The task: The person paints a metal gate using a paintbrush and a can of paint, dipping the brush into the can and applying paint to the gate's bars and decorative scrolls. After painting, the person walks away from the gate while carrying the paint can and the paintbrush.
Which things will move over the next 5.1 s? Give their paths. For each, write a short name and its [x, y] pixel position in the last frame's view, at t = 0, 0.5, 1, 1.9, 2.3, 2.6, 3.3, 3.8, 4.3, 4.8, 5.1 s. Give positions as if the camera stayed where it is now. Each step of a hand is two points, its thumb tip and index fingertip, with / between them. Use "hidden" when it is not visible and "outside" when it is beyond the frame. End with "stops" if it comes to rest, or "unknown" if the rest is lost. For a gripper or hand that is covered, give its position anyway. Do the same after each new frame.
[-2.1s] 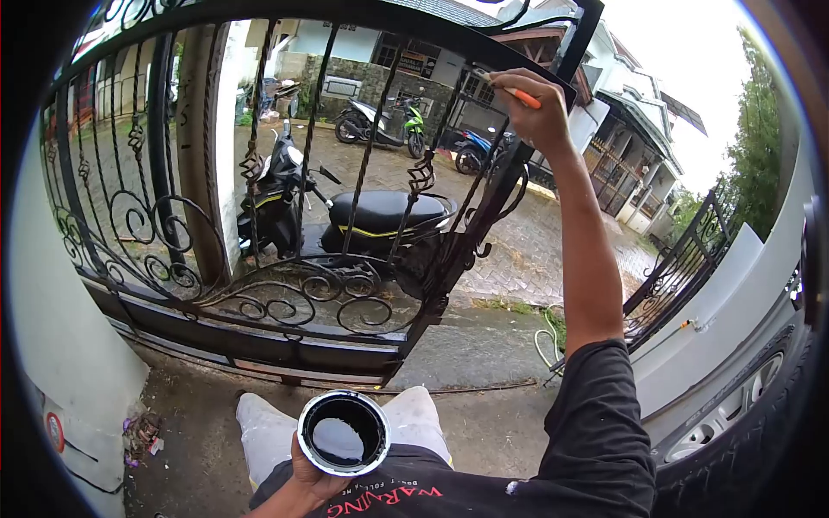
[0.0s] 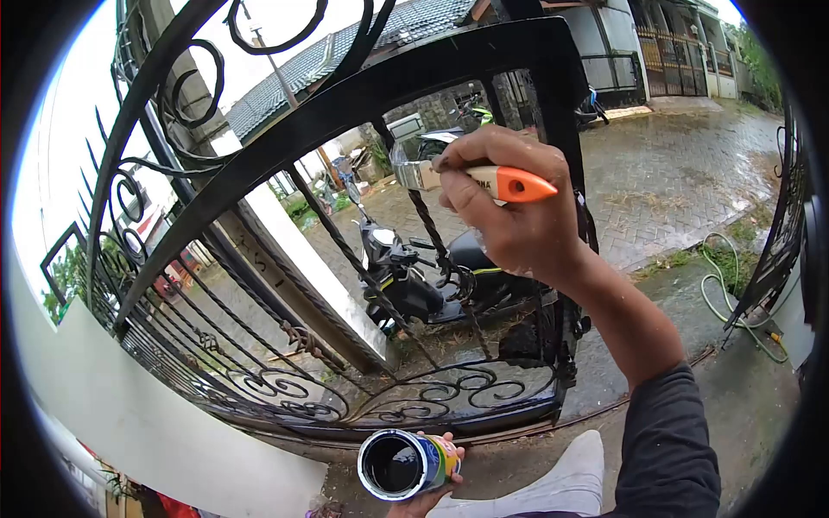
open paint can with colorful label: [407, 465] [428, 486] [426, 492] [466, 506] [497, 504] [519, 493] [510, 465] [466, 417] [462, 423] [481, 505] [470, 502]
paintbrush with orange-tipped handle: [469, 179] [498, 215] [519, 226] [513, 456] [525, 441] [527, 436] [531, 439] [524, 452] [529, 464] [586, 449] [572, 497]
left hand: [403, 463]/[437, 436] [425, 465]/[449, 453] [426, 470]/[449, 457] [467, 483]/[492, 470] [492, 486]/[522, 469] [514, 472]/[542, 457] [502, 443]/[532, 427] [459, 389]/[494, 383] [455, 401]/[483, 388] [439, 515]/[498, 486] [416, 513]/[476, 482]
right hand: [454, 167]/[454, 160] [488, 210]/[488, 203] [508, 222]/[512, 218] [524, 447]/[522, 445] [537, 432]/[536, 428] [539, 428]/[538, 424] [540, 433]/[537, 432] [532, 443]/[529, 445] [536, 452]/[535, 457] [587, 450]/[595, 443] [610, 503]/[624, 484]

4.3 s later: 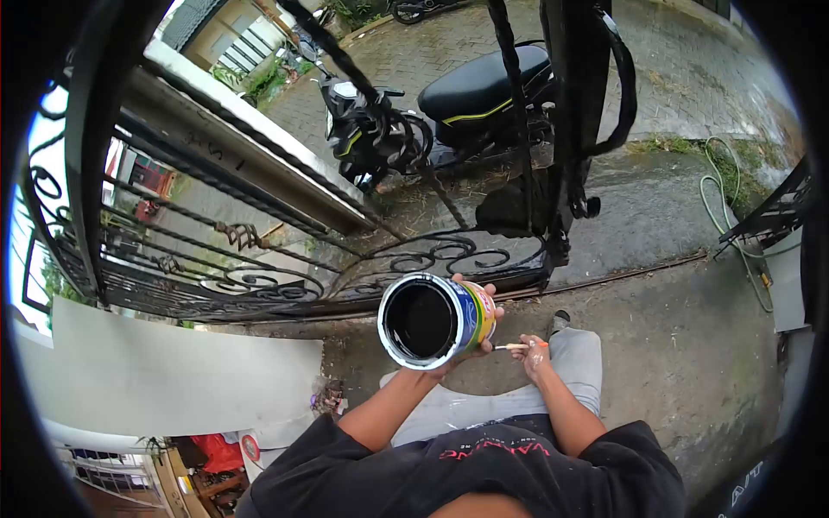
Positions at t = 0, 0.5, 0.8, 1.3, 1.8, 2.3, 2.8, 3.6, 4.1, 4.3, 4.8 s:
open paint can with colorful label: [433, 320] [457, 425] [444, 424] [437, 403] [419, 392] [420, 373] [427, 313] [413, 244] [413, 280] [427, 320] [440, 387]
paintbrush with orange-tipped handle: [516, 347] [579, 371] [548, 503] [416, 481] [434, 402] [466, 367] [497, 262] [514, 144] [506, 160] [507, 201] [430, 238]
left hand: [423, 291]/[457, 275] [411, 438]/[476, 402] [386, 436]/[451, 396] [378, 401]/[427, 377] [368, 392]/[408, 373] [368, 380]/[412, 355] [368, 323]/[421, 297] [370, 257]/[442, 223] [370, 285]/[431, 258] [380, 322]/[426, 297] [407, 378]/[434, 358]
right hand: [523, 334]/[522, 339] [580, 374]/[590, 366] outside/[611, 517] [408, 478]/[421, 478] [446, 406]/[460, 399] [498, 356]/[486, 356] [563, 257]/[529, 256] [586, 140]/[571, 140] [588, 155]/[571, 156] [576, 217]/[563, 210] [445, 256]/[456, 256]

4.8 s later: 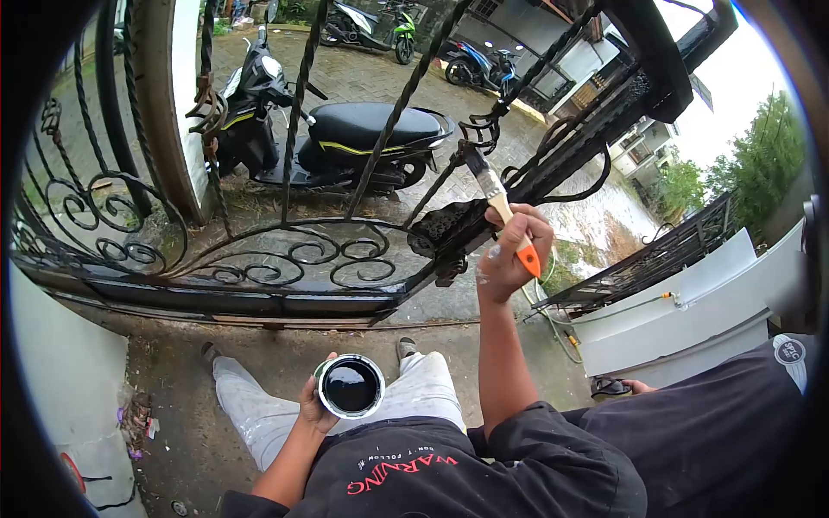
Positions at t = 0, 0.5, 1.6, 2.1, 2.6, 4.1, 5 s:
open paint can with colorful label: [350, 386] [328, 391] [312, 387] stops
paintbrush with orange-tipped handle: [499, 205] [493, 217] [454, 87] [455, 88] [448, 94] [439, 107] [451, 170]
left hand: [312, 377]/[336, 355] [296, 379]/[317, 359] [277, 382]/[295, 359] unknown
right hand: [518, 218]/[515, 221] [499, 224]/[501, 229] [438, 95]/[460, 87] [434, 90]/[457, 85] [418, 97]/[438, 86] [426, 119]/[442, 109] [449, 174]/[445, 164]

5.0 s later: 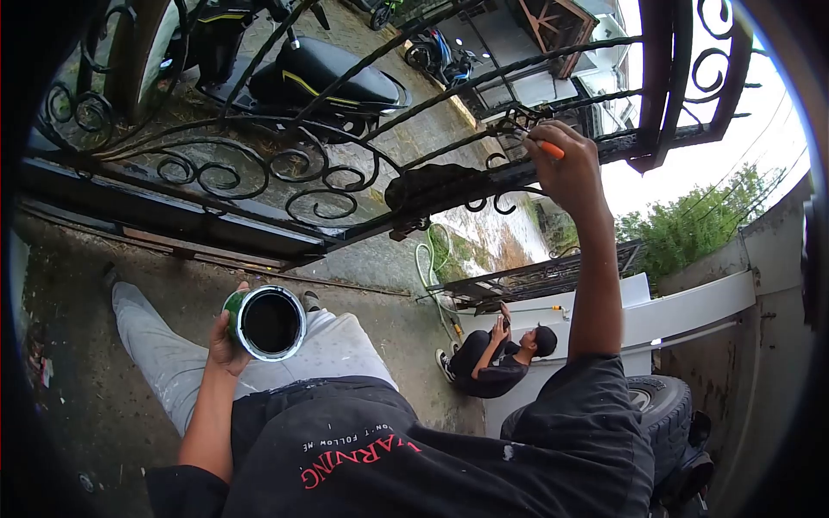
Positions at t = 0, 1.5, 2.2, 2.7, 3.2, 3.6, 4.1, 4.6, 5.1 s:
open paint can with colorful label: [266, 322] [261, 324] [245, 318] [268, 349] [361, 409] [419, 424] [424, 429] [411, 440] [418, 439]
paintbrush with orange-tipped handle: [531, 140] [545, 168] [530, 168] [559, 188] [551, 194] [566, 187] [571, 200] [561, 185] [542, 161]
left hand: [227, 311]/[248, 285] [221, 313]/[245, 286] [207, 313]/[236, 289] [233, 349]/[283, 318] [366, 428]/[375, 361] [420, 395]/[425, 361] [425, 404]/[427, 377] [411, 410]/[416, 384] [419, 414]/[422, 384]
right hand: [529, 142]/[529, 134] [541, 164]/[548, 161] [525, 170]/[533, 166] [559, 189]/[563, 189] [550, 193]/[555, 191] [564, 188]/[568, 185] [570, 200]/[573, 196] [563, 189]/[559, 188] [554, 156]/[545, 152]

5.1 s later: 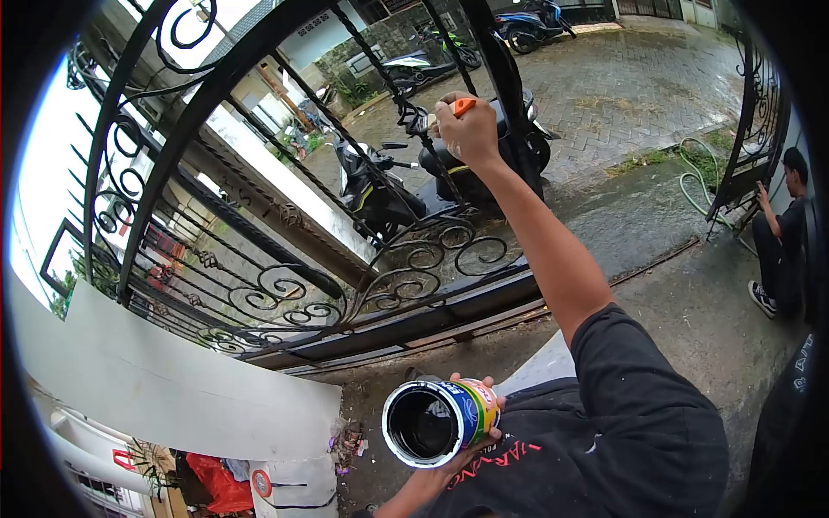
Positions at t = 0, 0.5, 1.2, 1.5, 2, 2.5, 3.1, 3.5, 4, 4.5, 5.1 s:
paintbrush with orange-tipped handle: [443, 115] [437, 115] [422, 105] [425, 125] [447, 132] [448, 164] [460, 127] [470, 138] [469, 132] [464, 130] [458, 114]
right hand: [437, 103]/[437, 107] [431, 103]/[433, 104] [407, 93]/[425, 103] [416, 111]/[436, 119] [445, 125]/[449, 135] [454, 148]/[455, 159] [475, 116]/[474, 125] [487, 122]/[484, 133] [479, 124]/[474, 130] [465, 114]/[467, 124] [467, 98]/[468, 107]

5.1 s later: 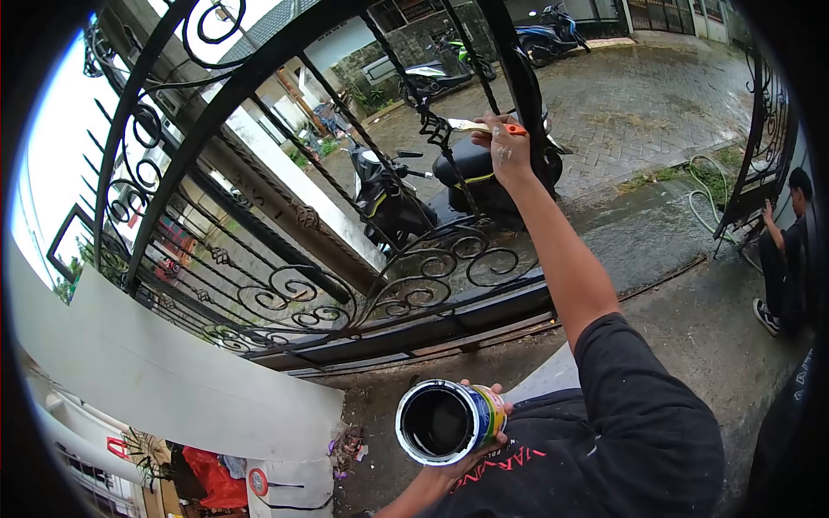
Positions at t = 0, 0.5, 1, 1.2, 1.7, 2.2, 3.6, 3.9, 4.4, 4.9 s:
open paint can with colorful label: [448, 421] [447, 426] [446, 423] [443, 423] [441, 424] [437, 427] [463, 416] [479, 407] [524, 370] [542, 336]
paintbrush with orange-tipped handle: [479, 126] [485, 127] [463, 132] [455, 115] [462, 111] [452, 109] [539, 340] [529, 337] [541, 327] [538, 323]
left hand: [437, 401]/[461, 386] [433, 403]/[458, 386] [432, 403]/[457, 386] [430, 404]/[455, 387] [421, 403]/[469, 389] [417, 404]/[466, 390] [451, 391]/[482, 373] [470, 382]/[498, 363] [521, 342]/[544, 324] [530, 309]/[557, 297]
right hand: [489, 111]/[488, 119] [487, 111]/[494, 126] [465, 123]/[468, 125] [445, 107]/[454, 108] [459, 99]/[466, 103] [438, 103]/[454, 109] [544, 324]/[542, 327] [534, 320]/[533, 324] [543, 314]/[540, 318] [545, 310]/[540, 313]

